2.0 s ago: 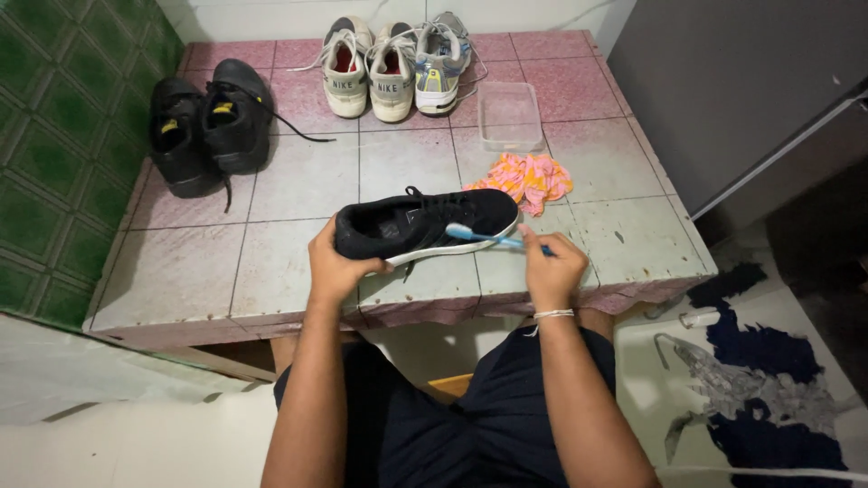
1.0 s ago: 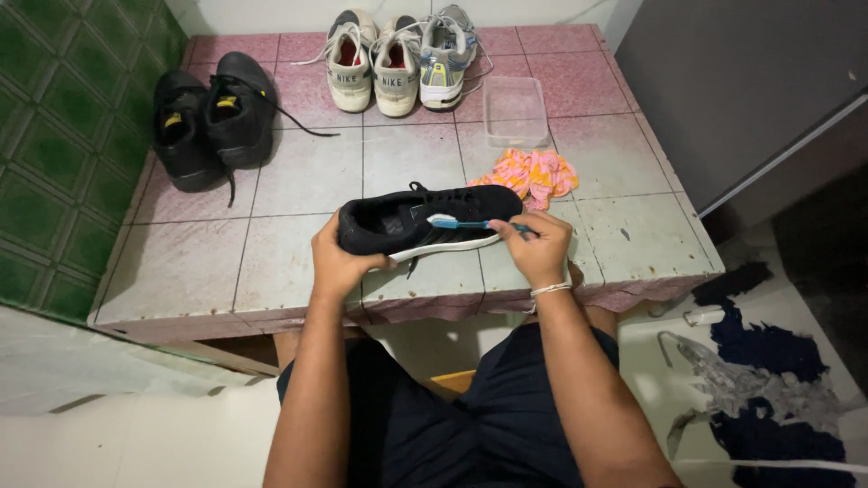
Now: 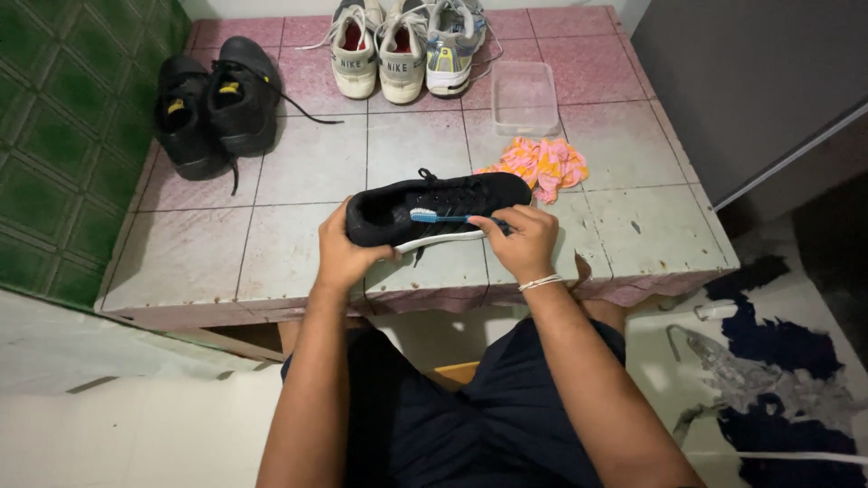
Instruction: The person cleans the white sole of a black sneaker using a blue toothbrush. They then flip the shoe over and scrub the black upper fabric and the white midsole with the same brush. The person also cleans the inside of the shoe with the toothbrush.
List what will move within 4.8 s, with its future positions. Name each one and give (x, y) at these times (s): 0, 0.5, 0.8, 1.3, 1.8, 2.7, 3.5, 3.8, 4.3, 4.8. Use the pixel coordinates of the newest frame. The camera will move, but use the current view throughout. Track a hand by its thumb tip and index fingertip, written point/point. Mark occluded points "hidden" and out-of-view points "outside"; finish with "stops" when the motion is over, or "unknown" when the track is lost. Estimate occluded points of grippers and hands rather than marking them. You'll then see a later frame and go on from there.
blue toothbrush: (460, 220) (515, 215) (512, 215) (484, 214) (513, 219) (475, 230) (473, 226) (472, 227) (468, 230) (468, 223)
right hand: (472, 213)/(492, 223) (527, 216)/(541, 224) (520, 216)/(533, 216) (497, 214)/(513, 218) (516, 219)/(530, 221) (483, 226)/(502, 226) (482, 223)/(500, 227) (480, 225)/(497, 227) (478, 226)/(489, 227) (490, 224)/(489, 225)

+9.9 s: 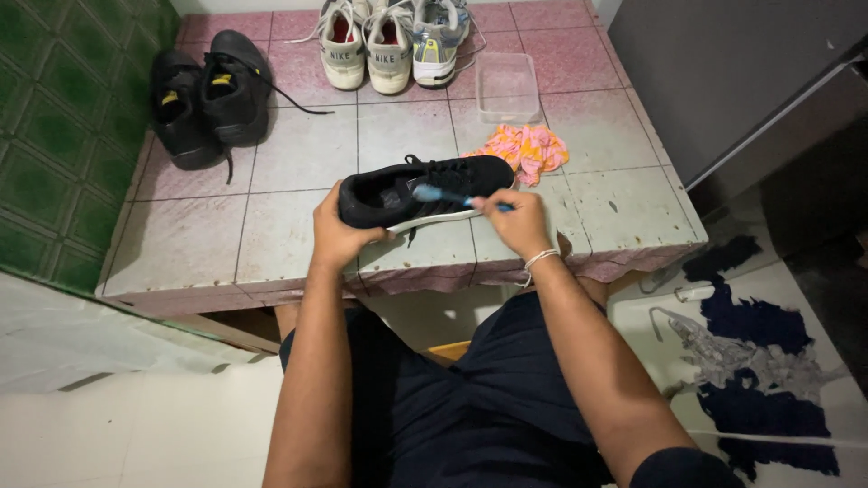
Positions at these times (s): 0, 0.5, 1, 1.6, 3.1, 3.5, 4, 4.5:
black sneaker with white sole: (425, 191) (424, 191) (425, 190) (422, 190) (402, 151) (405, 138) (402, 115) (390, 103)
blue toothbrush: (464, 199) (463, 205) (462, 200) (464, 196) (434, 156) (445, 107) (451, 113) (453, 94)
left hand: (388, 234)/(367, 193) (388, 233)/(365, 194) (388, 234)/(367, 194) (387, 235)/(367, 193) (362, 175)/(368, 155) (385, 139)/(387, 141) (367, 130)/(389, 108) (367, 146)/(388, 126)
right hand: (481, 206)/(483, 212) (474, 204)/(485, 210) (476, 204)/(484, 212) (480, 197)/(489, 211) (447, 147)/(461, 156) (454, 99)/(463, 111) (459, 110)/(462, 119) (462, 89)/(465, 100)

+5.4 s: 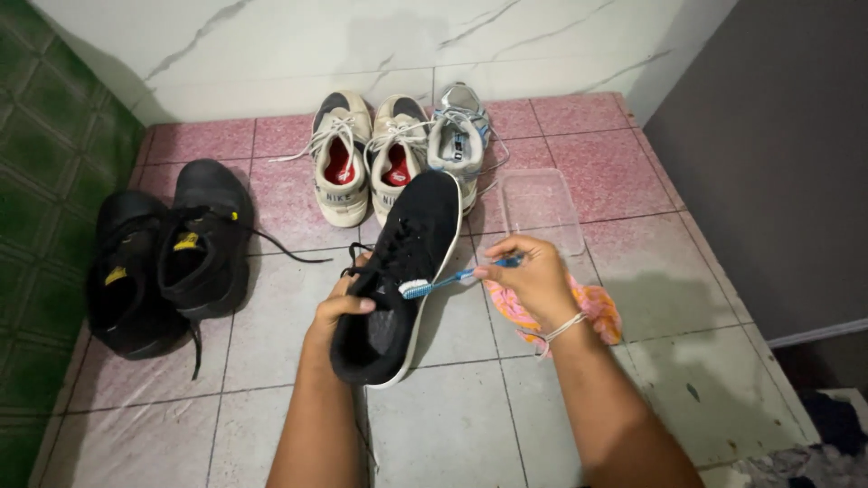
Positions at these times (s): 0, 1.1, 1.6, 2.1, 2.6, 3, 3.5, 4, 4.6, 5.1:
black sneaker with white sole: (400, 275) (421, 289) (427, 286) (431, 286) stops
blue toothbrush: (458, 275) (496, 265) (488, 278) (491, 270) (488, 274) (494, 271) (497, 267) (501, 265) (485, 281) (485, 280)
left hand: (371, 301)/(395, 263) (381, 315)/(418, 247) (392, 306)/(419, 249) (393, 318)/(425, 254) (416, 313)/(433, 263) (421, 308)/(436, 271) (421, 307)/(437, 274) (418, 308)/(431, 265) stops
right hand: (470, 272)/(483, 254) (520, 238)/(531, 234) (497, 244)/(505, 244) (513, 236)/(517, 237) (508, 238)/(515, 236) (510, 234)/(517, 234) (517, 232)/(524, 234) (517, 229)/(523, 231) (494, 249)/(501, 249) (491, 244)/(499, 245)

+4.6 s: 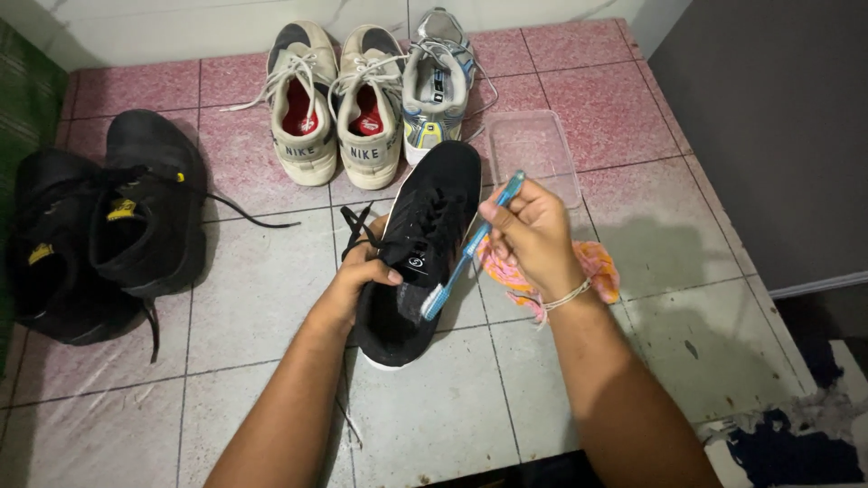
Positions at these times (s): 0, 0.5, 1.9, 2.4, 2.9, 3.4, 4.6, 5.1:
blue toothbrush: (473, 244) (473, 242) (483, 229) (486, 226) (486, 227) (486, 228) (457, 266) (467, 268)
right hand: (482, 206)/(491, 205) (480, 201)/(489, 201) (499, 186)/(504, 188) (503, 184)/(508, 186) (503, 183)/(507, 186) (501, 183)/(507, 186) (447, 261)/(458, 250) (463, 250)/(473, 248)

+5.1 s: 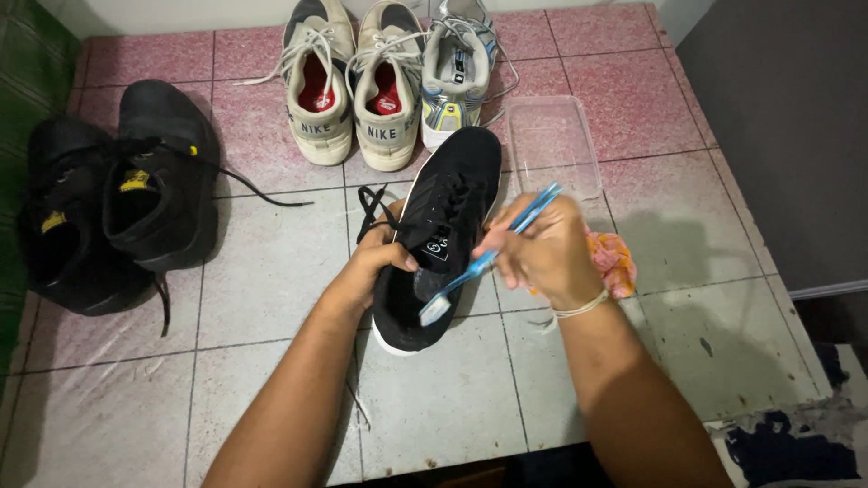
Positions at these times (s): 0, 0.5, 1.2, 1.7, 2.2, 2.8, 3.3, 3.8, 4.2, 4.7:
blue toothbrush: (488, 255) (473, 250) (439, 301) (432, 339) (433, 348) (402, 356) (450, 323) (469, 305) (453, 302) (434, 327)
right hand: (485, 236)/(495, 235) (463, 230)/(459, 243) (410, 313)/(413, 313) (410, 354)/(433, 357) (409, 361)/(416, 360) (382, 373)/(427, 379) (433, 343)/(443, 349) (452, 326)/(466, 331) (435, 322)/(445, 326) (407, 345)/(419, 349)

